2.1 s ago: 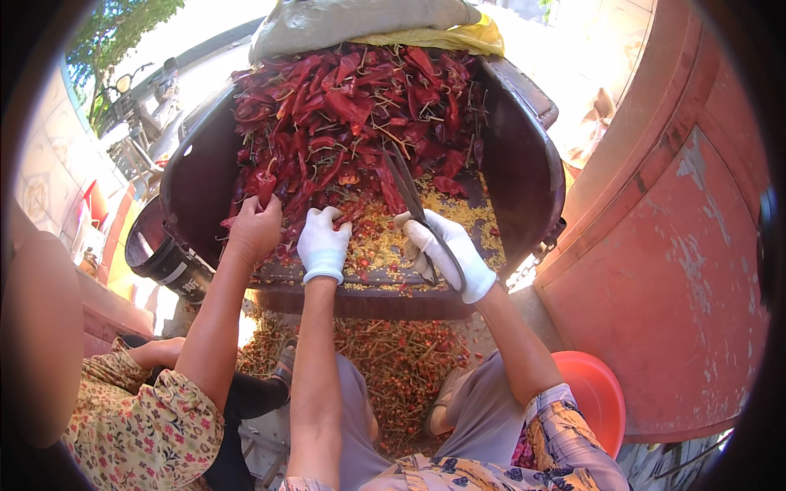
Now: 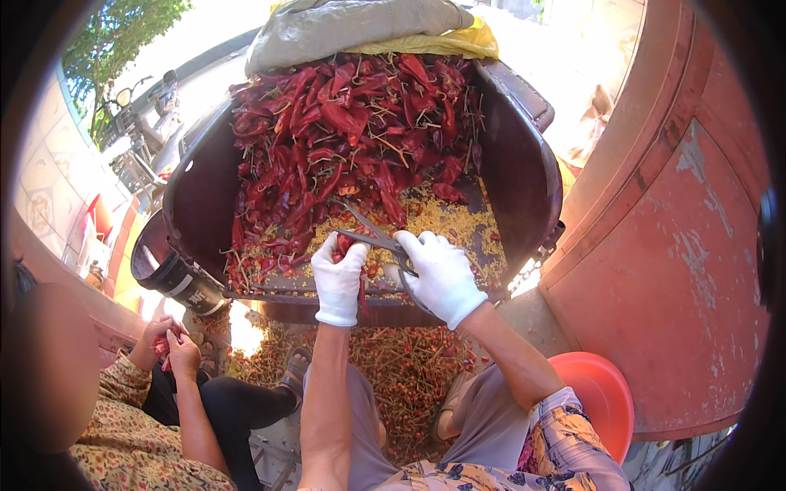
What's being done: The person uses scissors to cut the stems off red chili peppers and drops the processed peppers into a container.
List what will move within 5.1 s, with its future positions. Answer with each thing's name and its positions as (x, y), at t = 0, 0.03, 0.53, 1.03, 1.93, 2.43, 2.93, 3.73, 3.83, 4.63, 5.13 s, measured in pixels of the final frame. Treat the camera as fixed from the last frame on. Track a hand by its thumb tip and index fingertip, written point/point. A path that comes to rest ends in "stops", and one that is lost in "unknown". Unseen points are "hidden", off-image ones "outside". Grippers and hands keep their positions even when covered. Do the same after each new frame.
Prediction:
black metal scissors: (391, 245) (391, 246) (385, 250) (434, 209) (406, 245) (450, 219) (444, 227) stops
bunch of red chili peppers: (344, 249) (344, 250) (341, 249) (347, 250) (342, 241) (401, 214) (374, 197) (342, 254) (355, 245) (314, 256) (314, 257)
left hand: (361, 244)/(359, 242) (361, 244)/(360, 242) (357, 244)/(357, 246) (351, 232)/(348, 217) (357, 227)/(355, 218) (394, 222)/(398, 202) (376, 204)/(371, 193) (343, 236)/(349, 237) (360, 237)/(361, 238) (299, 236)/(312, 236) (306, 235)/(314, 241)
right hand: (391, 270)/(402, 238) (391, 269)/(402, 237) (385, 272)/(396, 251) (426, 216)/(418, 224) (401, 244)/(387, 248) (444, 236)/(459, 234) (444, 227)/(454, 224) (380, 223)/(384, 216) (375, 254)/(380, 246) (369, 220)/(370, 207) (377, 220)/(370, 213)

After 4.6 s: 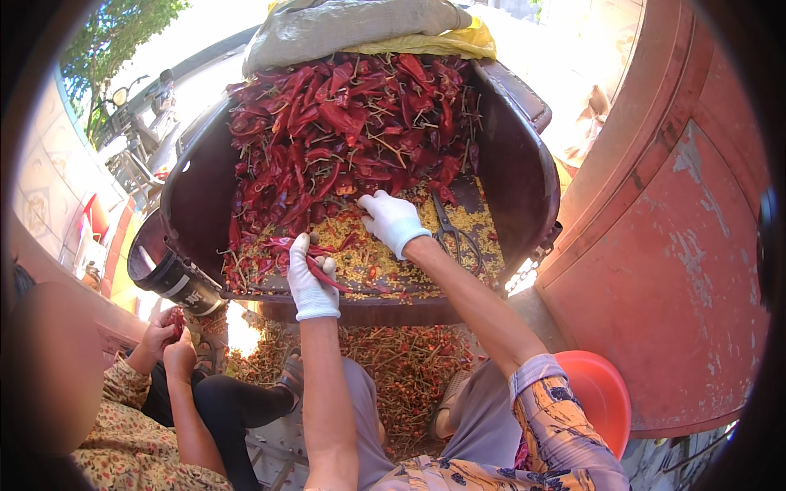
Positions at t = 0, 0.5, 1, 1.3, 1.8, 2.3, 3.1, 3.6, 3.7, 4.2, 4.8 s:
bunch of red chili peppers: (312, 257) (312, 258) (312, 252) (310, 253) (309, 250) (350, 244) (293, 257) (305, 254) stops
left hand: (297, 236)/(310, 236) (304, 236)/(312, 241) (316, 232)/(316, 231) (309, 234)/(306, 236) (321, 235)/(314, 230) (374, 245)/(360, 233) (302, 237)/(299, 238) (317, 237)/(314, 231) (315, 237)/(313, 232) (317, 236)/(309, 241) (319, 233)/(315, 236)
right hand: (366, 220)/(367, 207) (375, 220)/(368, 213) (393, 211)/(387, 212) (392, 220)/(391, 225) (383, 233)/(389, 229) (383, 228)/(385, 232) (381, 251)/(382, 258) (357, 239)/(355, 233) (357, 241)/(357, 235) (358, 240)/(361, 233) (414, 194)/(416, 191)

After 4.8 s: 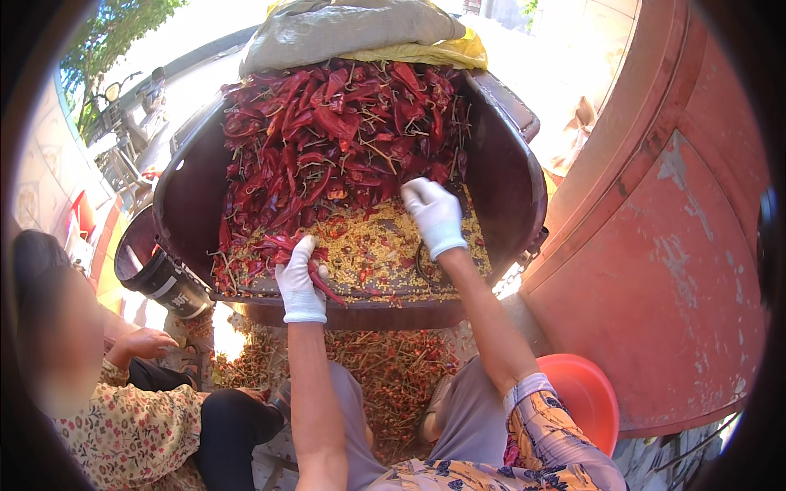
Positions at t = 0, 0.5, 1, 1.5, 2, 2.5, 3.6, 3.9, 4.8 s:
black metal scissors: (421, 252) (421, 252) (421, 252) (430, 244) (435, 240) (438, 237) (376, 258) (372, 263) (358, 301)
bunch of red chili peppers: (295, 253) (327, 249) (331, 240) (329, 242) (325, 245) (319, 248) (324, 259) (322, 261) (267, 289)
left hand: (313, 234)/(308, 237) (339, 235)/(334, 236) (342, 233)/(340, 230) (348, 233)/(342, 229) (345, 239)/(339, 230) (339, 239)/(333, 231) (352, 260)/(350, 254) (351, 263)/(351, 255) (282, 298)/(280, 285)
right hand: (407, 198)/(408, 195) (430, 183)/(429, 176) (360, 237)/(354, 232) (375, 230)/(370, 235) (415, 250)/(417, 243) (442, 259)/(454, 238) (386, 283)/(381, 247) (383, 288)/(379, 254) (372, 311)/(358, 277)

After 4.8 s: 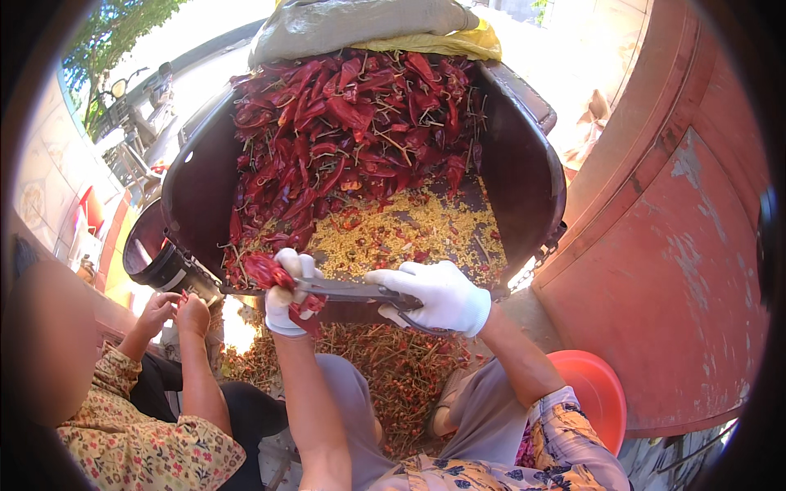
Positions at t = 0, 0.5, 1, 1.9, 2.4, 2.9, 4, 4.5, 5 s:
black metal scissors: (375, 295) (416, 228) stops
bunch of red chili peppers: (280, 282) (329, 250) (350, 247) (392, 248) (394, 251) (390, 255) (353, 255) (601, 392) (593, 407)
left hand: (296, 291)/(294, 278) (329, 232)/(332, 227) (354, 233)/(357, 222) (416, 249)/(412, 236) (412, 251)/(413, 247) (402, 245)/(405, 247) (334, 223)/(345, 223) (593, 402)/(599, 353) (339, 227)/(362, 221)
right hand: (388, 305)/(374, 270) (442, 215)/(445, 210) (456, 184)/(462, 176) (420, 235)/(415, 225) (422, 233)/(420, 233) (420, 231)/(420, 231) (423, 222)/(418, 218) (326, 325)/(316, 304) (401, 273)/(399, 275)

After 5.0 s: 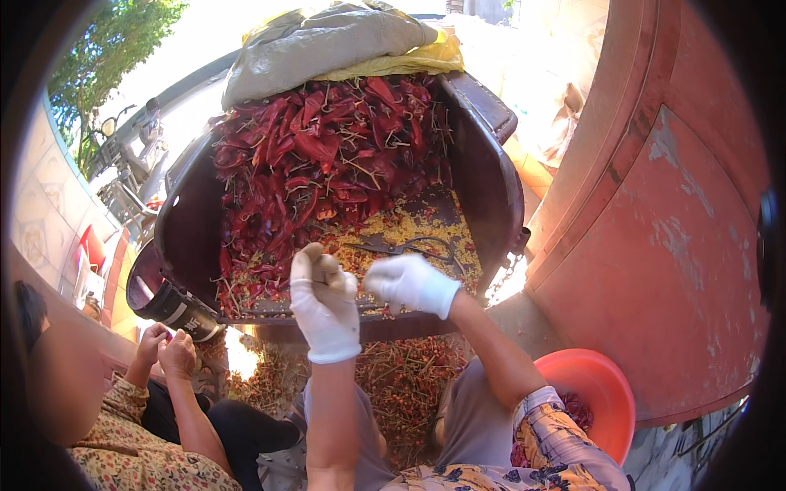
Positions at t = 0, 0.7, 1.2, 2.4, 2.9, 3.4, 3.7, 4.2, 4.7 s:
bunch of red chili peppers: hidden (404, 203) (365, 239) (337, 276) (344, 265) (359, 257) (358, 258) (361, 270) (359, 266)
left hand: (305, 256)/(326, 249) (345, 259)/(352, 251) (356, 251)/(360, 237) (338, 254)/(338, 244) (358, 253)/(353, 245) (369, 257)/(370, 252) (373, 255)/(373, 250) (373, 262)/(375, 250) (371, 263)/(371, 255)
right hand: (376, 292)/(376, 294) (414, 207)/(418, 204) (383, 242)/(380, 235) (406, 225)/(398, 212) (387, 242)/(372, 233) (384, 236)/(373, 230) (382, 237)/(371, 230) (392, 243)/(386, 232) (372, 257)/(366, 241)

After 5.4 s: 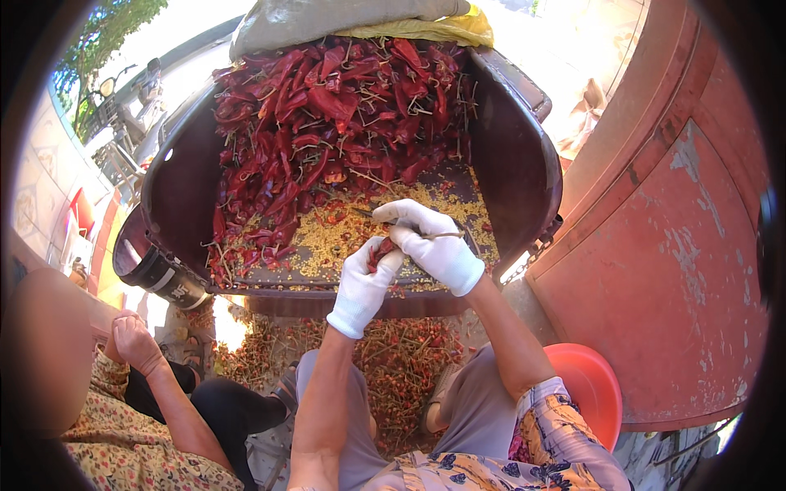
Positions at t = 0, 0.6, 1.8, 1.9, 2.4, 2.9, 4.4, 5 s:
bunch of red chili peppers: (382, 252) (339, 245) (377, 238) (382, 241) (381, 247) (325, 269) (355, 250) (347, 249)
left hand: (399, 253)/(399, 251) (344, 238)/(360, 235) (390, 238)/(386, 220) (400, 242)/(394, 224) (396, 246)/(401, 242) (309, 228)/(313, 245) (367, 234)/(370, 232) (358, 229)/(359, 228)
right hand: (398, 229)/(382, 211) (414, 212)/(392, 201) (410, 212)/(396, 215) (408, 216)/(398, 213) (415, 216)/(395, 211) (402, 310)/(395, 308) (434, 241)/(436, 212) (429, 249)/(433, 216)

